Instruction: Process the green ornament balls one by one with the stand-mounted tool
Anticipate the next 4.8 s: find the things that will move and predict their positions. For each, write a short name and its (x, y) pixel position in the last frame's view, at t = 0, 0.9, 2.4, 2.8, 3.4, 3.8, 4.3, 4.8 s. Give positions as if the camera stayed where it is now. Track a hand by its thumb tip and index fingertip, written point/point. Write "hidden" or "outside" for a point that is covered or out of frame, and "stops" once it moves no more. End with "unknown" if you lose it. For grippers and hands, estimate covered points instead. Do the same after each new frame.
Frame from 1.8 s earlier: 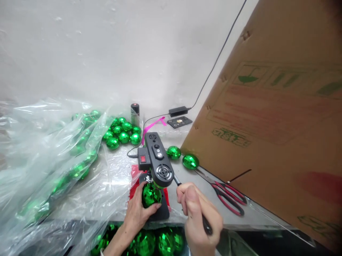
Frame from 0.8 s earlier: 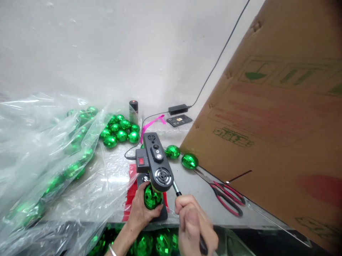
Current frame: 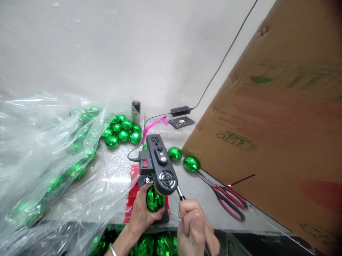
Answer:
green faceted ornament ball: (77, 171) (77, 171) (77, 171) (63, 181) (115, 187) (137, 191) (150, 194) (155, 200)

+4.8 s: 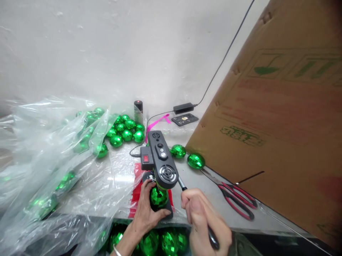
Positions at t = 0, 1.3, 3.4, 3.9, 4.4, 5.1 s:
green faceted ornament ball: (101, 150) (101, 150) (101, 150) (114, 165) (128, 183) (156, 197)
right hand: (191, 195)/(182, 220) (192, 208)/(182, 228) unknown

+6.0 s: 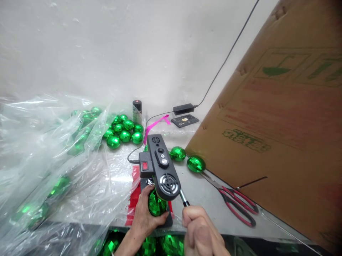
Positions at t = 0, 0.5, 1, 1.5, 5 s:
green faceted ornament ball: (60, 187) (60, 187) (60, 187) (60, 187) (117, 181)
left hand: (162, 211)/(152, 186) (163, 211)/(152, 187) (162, 209)/(153, 186) (162, 208)/(154, 186) (123, 181)/(115, 170)
right hand: (196, 217)/(184, 248) (197, 221)/(183, 244) (195, 222)/(181, 241) (198, 221)/(184, 245) (197, 209)/(186, 238)

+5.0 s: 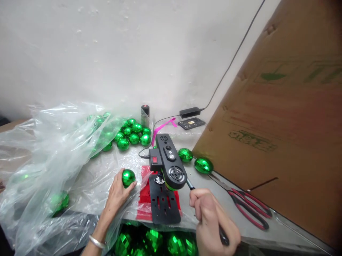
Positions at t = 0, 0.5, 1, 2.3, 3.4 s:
green faceted ornament ball: (128, 178) (153, 189) (165, 197) stops
left hand: (133, 179)/(125, 169) (150, 185)/(145, 180) (165, 206)/(154, 184) (169, 211)/(158, 187) (170, 213)/(159, 188)
right hand: (203, 195)/(194, 221) (204, 194)/(192, 217) (202, 197)/(192, 217) (203, 206)/(193, 229) (206, 209)/(195, 233)

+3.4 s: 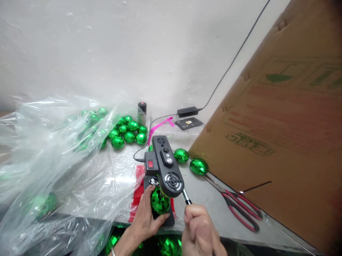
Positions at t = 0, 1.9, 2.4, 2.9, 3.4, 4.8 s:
green faceted ornament ball: (118, 143) (118, 143) (119, 141) (133, 189) (156, 200) (159, 201)

